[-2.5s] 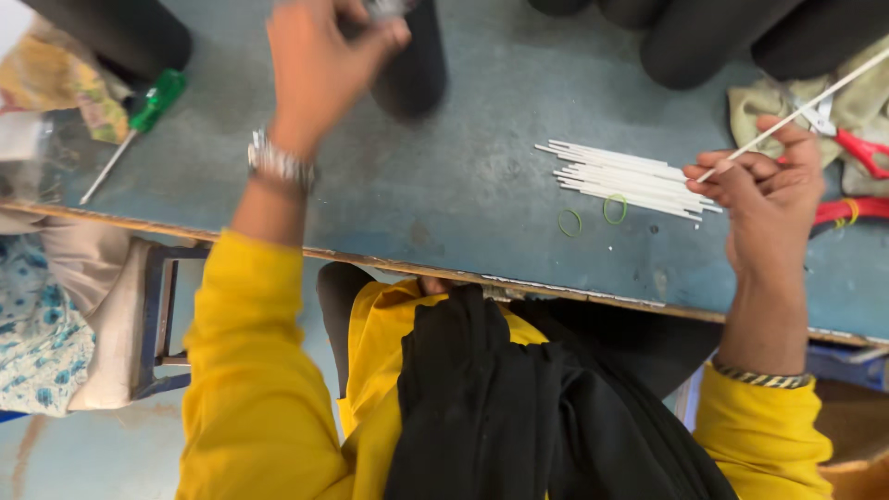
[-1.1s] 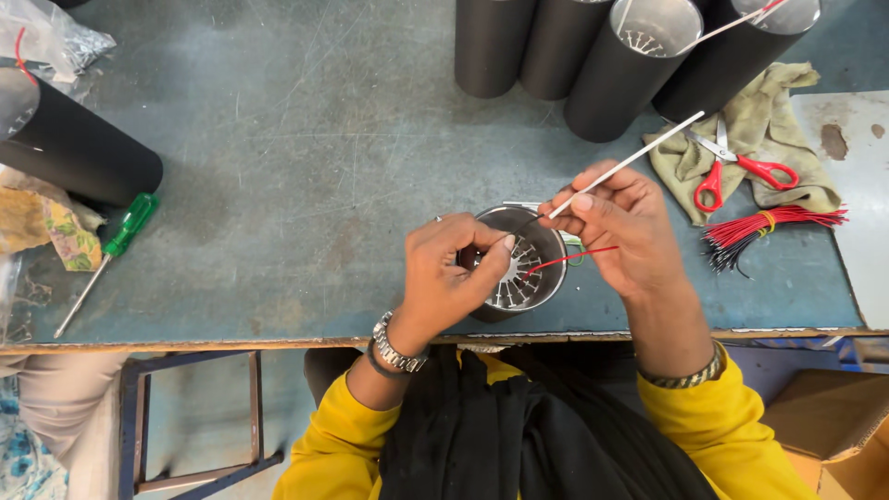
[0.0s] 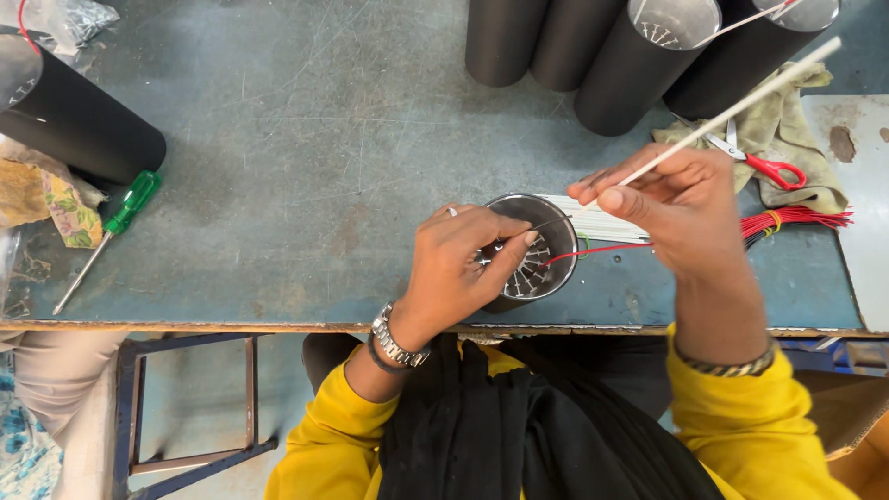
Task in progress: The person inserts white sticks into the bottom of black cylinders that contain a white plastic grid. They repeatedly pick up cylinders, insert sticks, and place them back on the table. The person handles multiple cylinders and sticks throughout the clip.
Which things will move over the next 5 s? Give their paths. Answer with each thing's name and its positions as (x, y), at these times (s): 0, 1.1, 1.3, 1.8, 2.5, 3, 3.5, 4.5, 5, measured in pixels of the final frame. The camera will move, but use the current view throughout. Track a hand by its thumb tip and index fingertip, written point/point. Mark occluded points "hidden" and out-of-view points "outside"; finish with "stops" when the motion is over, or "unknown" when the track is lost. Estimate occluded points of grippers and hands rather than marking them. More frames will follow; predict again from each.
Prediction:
black cylinder with white grid: (525, 253) (526, 256) (525, 264) (517, 268) (517, 268) (517, 268) (517, 268) (497, 254) (502, 248)
thin white stick: (722, 117) (624, 138) (566, 212) (506, 247) (495, 234) hidden hidden (478, 205) (478, 205)
thin white stick: hidden hidden hidden hidden hidden hidden hidden (558, 154) (642, 141)
left hand: (526, 236)/(517, 237) (508, 237)/(499, 231) (507, 237)/(506, 215) (448, 277)/(465, 223) (472, 247)/(476, 210) (514, 229)/(512, 224) (514, 208)/(509, 201) (542, 270)/(547, 258) (546, 262)/(538, 270)
right hand: (604, 198)/(607, 187) (540, 208)/(542, 191) (518, 228)/(517, 213) (501, 244)/(498, 241) (493, 245)/(495, 232) (512, 240)/(520, 225) (492, 247)/(514, 224) (599, 188)/(604, 187) (597, 200)/(593, 187)

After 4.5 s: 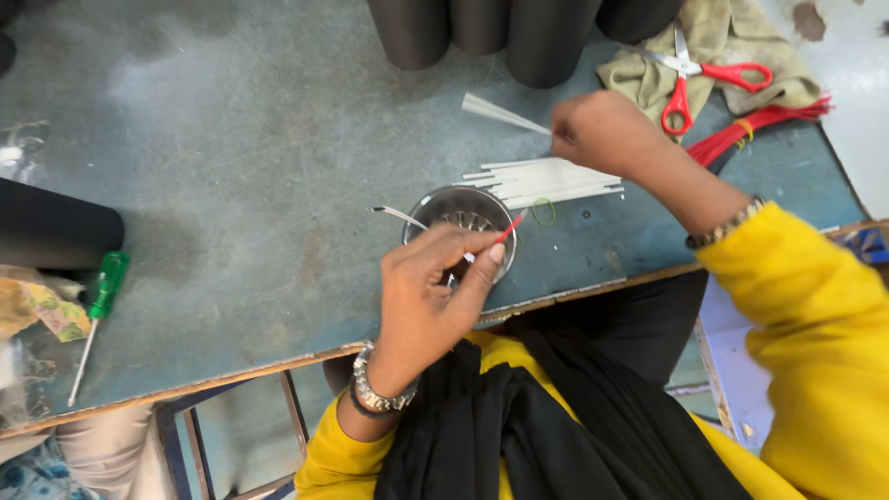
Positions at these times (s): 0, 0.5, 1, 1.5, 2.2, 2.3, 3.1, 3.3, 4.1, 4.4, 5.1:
black cylinder with white grid: (460, 239) (464, 232) (463, 230) (465, 230) (482, 227) (483, 225) (483, 227) (487, 223) (507, 233) (497, 230) (445, 216)
thin white stick: (507, 115) (568, 85) (567, 93) (580, 67) (623, 72) (607, 83) (557, 186) (559, 190) (557, 221) (540, 255) (526, 242)
left hand: (495, 249)/(497, 236) (498, 239)/(493, 249) (497, 231)/(493, 241) (507, 228)/(499, 219) (502, 240)/(493, 235) (502, 239)/(492, 234) (491, 257)/(485, 240) (490, 248)/(483, 244) (515, 254)/(514, 257) (509, 247)/(501, 248) (497, 260)/(492, 225)
right hand: (558, 139)/(563, 136) (539, 159)/(533, 147) (535, 164)/(530, 150) (533, 182)/(537, 131) (526, 193)/(528, 179) (522, 198)/(524, 181) (521, 215)/(505, 198) (519, 225)/(506, 200) (556, 263)/(534, 239) (546, 274)/(531, 254) (520, 264)/(521, 242)

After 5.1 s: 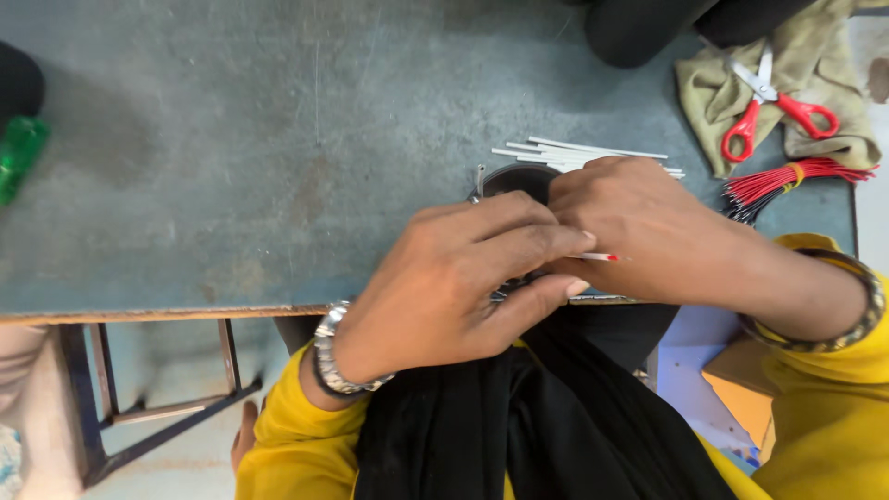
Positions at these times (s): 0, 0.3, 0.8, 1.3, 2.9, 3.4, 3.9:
black cylinder with white grid: (17, 81) (17, 81) (17, 81) (17, 81) (17, 81) (99, 76) (171, 71)
thin white stick: (586, 256) hidden hidden hidden hidden hidden outside
thin white stick: hidden hidden hidden hidden (562, 124) (578, 110) (680, 89)
left hand: (573, 281)/(583, 241) (596, 262)/(592, 245) (602, 248)/(600, 243) (610, 256)/(611, 244) (558, 15)/outside unknown
right hand: (555, 268)/(564, 246) (557, 257)/(560, 239) (563, 250)/(578, 235) (554, 252)/(566, 232) (607, 134)/(612, 134) (620, 116)/(625, 119) (664, 113)/(689, 78)

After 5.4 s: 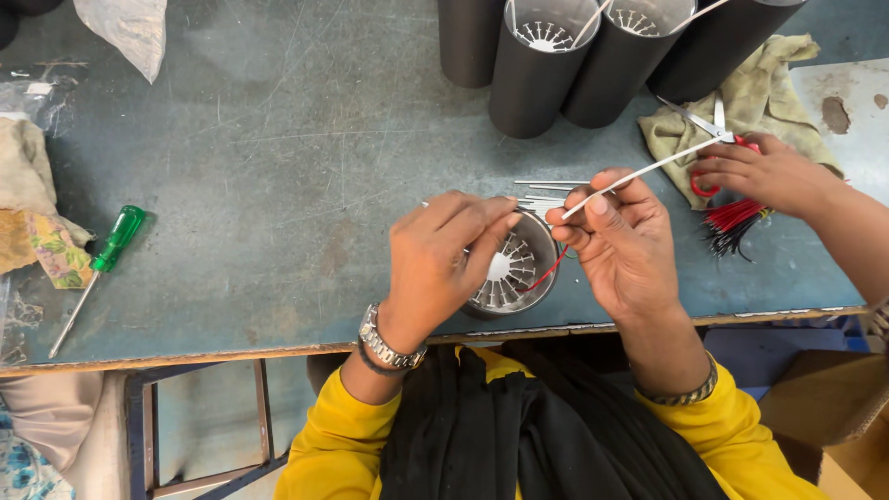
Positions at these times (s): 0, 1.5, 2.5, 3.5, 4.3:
black cylinder with white grid: (507, 264) (501, 262) (492, 267) (523, 259) (494, 279)
thin white stick: (642, 172) (664, 193) (562, 231) (494, 257) (389, 258)
left hand: (511, 218)/(508, 205) (523, 241)/(516, 233) (484, 242)/(474, 229) (439, 284)/(436, 240) (425, 341)/(373, 225)
right hand: (600, 201)/(597, 184) (567, 217)/(578, 202) (487, 241)/(487, 225) (467, 253)/(462, 241) (438, 269)/(450, 265)

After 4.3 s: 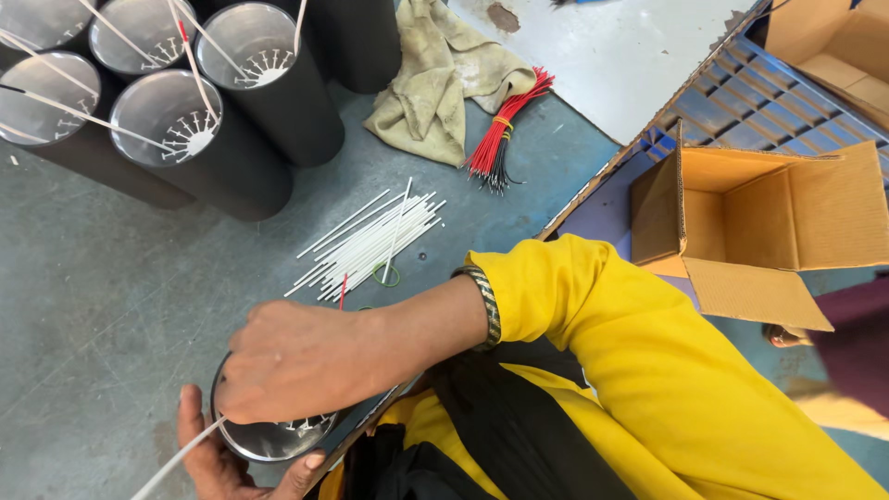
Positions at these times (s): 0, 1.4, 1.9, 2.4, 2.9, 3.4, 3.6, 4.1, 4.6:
black cylinder with white grid: (282, 403) (275, 398) (275, 398) (275, 398) (275, 398) (282, 365) (289, 362) stops
thin white stick: (178, 458) (207, 440) (232, 426) (205, 436) (172, 449) stops
thin white stick: hidden hidden hidden hidden hidden (350, 222) (350, 222) (355, 215) (373, 148)
left hand: (323, 454)/(187, 397) (138, 405)/(89, 425) (233, 418)/(217, 435) (254, 387)/(241, 404) (305, 415)/(273, 434) (354, 331)/(346, 328) (345, 340)/(339, 323) (342, 341)/(338, 339) (339, 336)/(336, 338)
right hand: (260, 404)/(271, 388) (244, 417)/(241, 400) (277, 391)/(286, 375) (285, 371)/(290, 362) (326, 286)/(296, 265) (403, 186)/(391, 183) (424, 191)/(403, 190) (424, 184)/(419, 180) (400, 200)/(384, 167)

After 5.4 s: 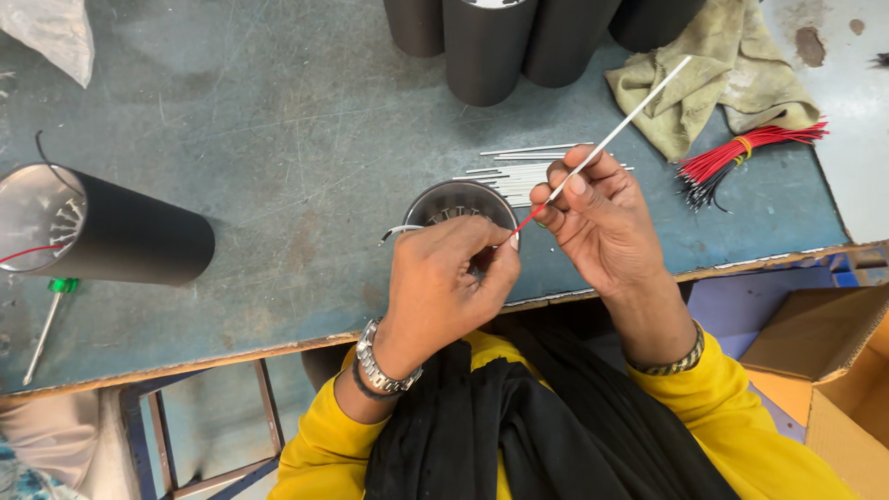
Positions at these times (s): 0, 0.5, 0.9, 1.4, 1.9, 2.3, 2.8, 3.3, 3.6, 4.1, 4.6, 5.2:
black cylinder with white grid: (460, 232) (460, 234) (460, 228) (470, 229) (467, 240) (450, 238) (442, 248) (429, 255) (439, 253) (443, 233) stops
thin white stick: (618, 129) (655, 144) (667, 172) (656, 163) (502, 200) (592, 267) (471, 245) (440, 250) (447, 254) hidden hidden hidden
left hand: (509, 240)/(501, 242) (522, 240)/(515, 235) (532, 241)/(527, 227) (498, 264)/(496, 260) (484, 253)/(479, 247) (477, 260)/(472, 251) (452, 271)/(453, 253) (423, 325)/(415, 299) (443, 306)/(435, 291) (514, 265)/(491, 220) (522, 212)/(504, 219) (531, 214)/(513, 212)
right hand: (575, 181)/(570, 159) (583, 188)/(581, 178) (558, 218)/(572, 205) (525, 232)/(540, 213) (481, 263)/(490, 241) (520, 285)/(497, 267) (464, 281)/(472, 268) (461, 283)/(474, 269) (465, 278)/(466, 264) (497, 259)/(498, 239) (513, 238)/(511, 216) (518, 224)/(518, 213)

